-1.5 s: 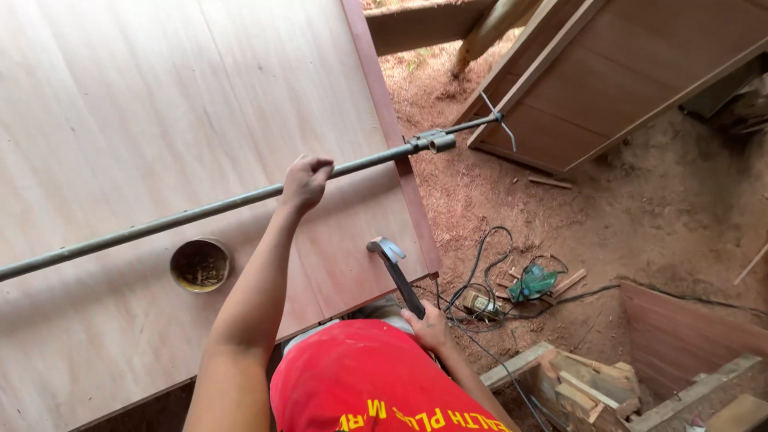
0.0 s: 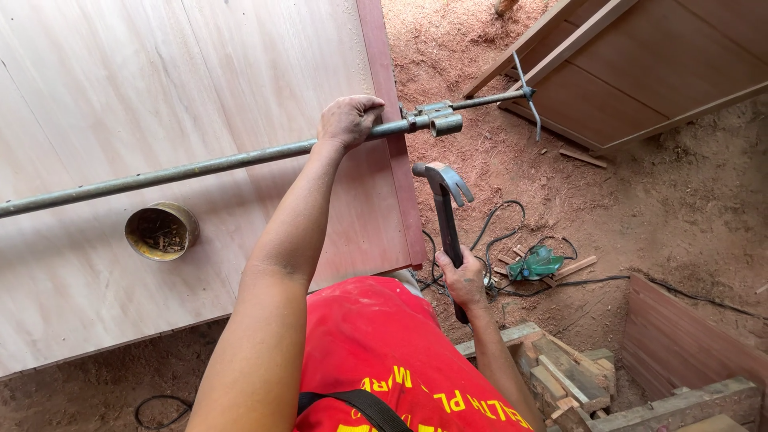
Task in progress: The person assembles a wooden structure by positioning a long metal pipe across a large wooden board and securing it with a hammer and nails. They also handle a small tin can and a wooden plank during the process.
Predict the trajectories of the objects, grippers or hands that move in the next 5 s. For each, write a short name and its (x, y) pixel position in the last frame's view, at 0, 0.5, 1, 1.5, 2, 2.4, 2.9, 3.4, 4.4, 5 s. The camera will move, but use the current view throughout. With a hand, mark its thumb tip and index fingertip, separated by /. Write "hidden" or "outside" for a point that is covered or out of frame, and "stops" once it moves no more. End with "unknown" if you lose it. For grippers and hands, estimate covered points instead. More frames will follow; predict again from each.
black-handled claw hammer: (446, 226) (430, 173) (426, 149) (406, 162) (409, 167) (417, 170) (410, 159) (411, 154) (430, 156) (410, 153)
left hand: (380, 110)/(383, 105) (378, 113)/(382, 109) (368, 110)/(375, 104) (352, 152)/(334, 144) stops
right hand: (438, 253)/(441, 255) (426, 204)/(430, 201) (425, 193)/(430, 186) (419, 202)/(429, 193) (419, 204)/(428, 203) (421, 203)/(431, 197) (418, 191)/(429, 186) (416, 184)/(426, 184) (418, 189)/(426, 192) (410, 186)/(421, 184)

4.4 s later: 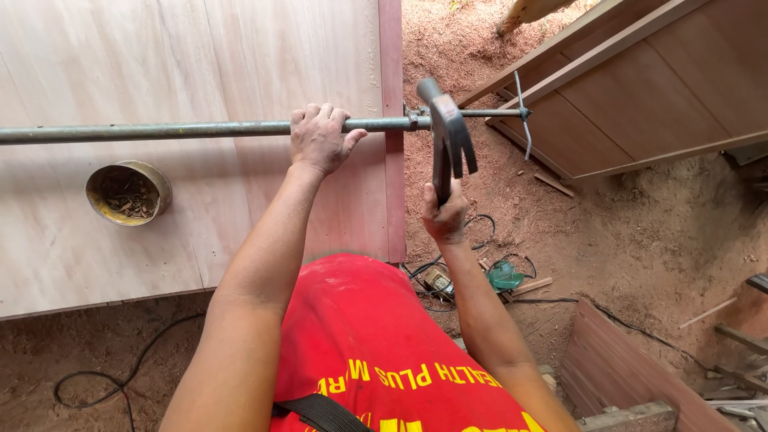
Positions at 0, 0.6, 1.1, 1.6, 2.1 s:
black-handled claw hammer: (443, 151) (420, 146) (441, 203) (426, 277) (378, 241)
left hand: (365, 135)/(344, 123) (365, 131)/(346, 118) (354, 129)/(331, 119) (335, 133)/(301, 127) (338, 146)/(316, 129)
right hand: (427, 181)/(431, 186) (416, 178)/(425, 178) (439, 228)/(450, 227) (426, 295)/(437, 289) (387, 257)/(399, 244)

